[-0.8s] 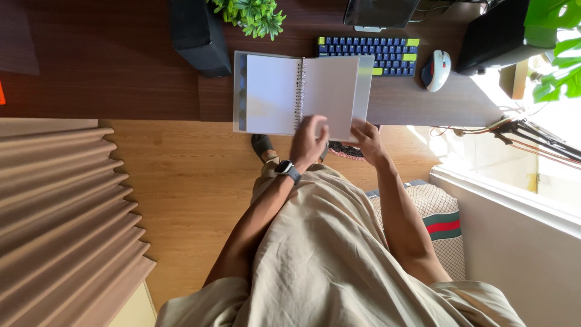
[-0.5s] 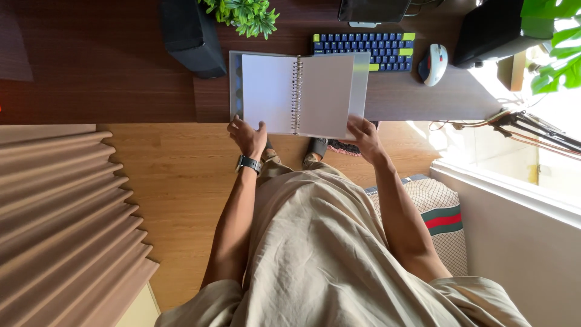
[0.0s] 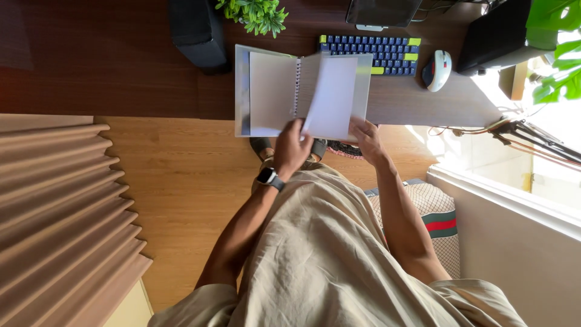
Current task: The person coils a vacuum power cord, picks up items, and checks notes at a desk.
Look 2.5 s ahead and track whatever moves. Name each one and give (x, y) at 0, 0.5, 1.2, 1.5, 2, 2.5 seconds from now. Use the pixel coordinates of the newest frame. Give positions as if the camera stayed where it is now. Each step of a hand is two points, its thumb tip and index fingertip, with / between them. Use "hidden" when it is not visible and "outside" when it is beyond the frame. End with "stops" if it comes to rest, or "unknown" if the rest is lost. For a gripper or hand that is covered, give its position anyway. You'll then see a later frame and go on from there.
spiral notebook with translucent cover: (300, 94) (300, 97) (293, 118) (299, 119) (289, 117) (289, 116)
left hand: (306, 130)/(303, 130) (269, 123)/(248, 109) (299, 149)/(298, 139) (310, 155)/(309, 138) (269, 140)/(255, 120) (268, 143)/(248, 118)
right hand: (350, 124)/(344, 118) (351, 125)/(348, 116) (343, 139)/(339, 134) (346, 136)/(339, 132) (343, 133)/(345, 132) (339, 132)/(362, 118)

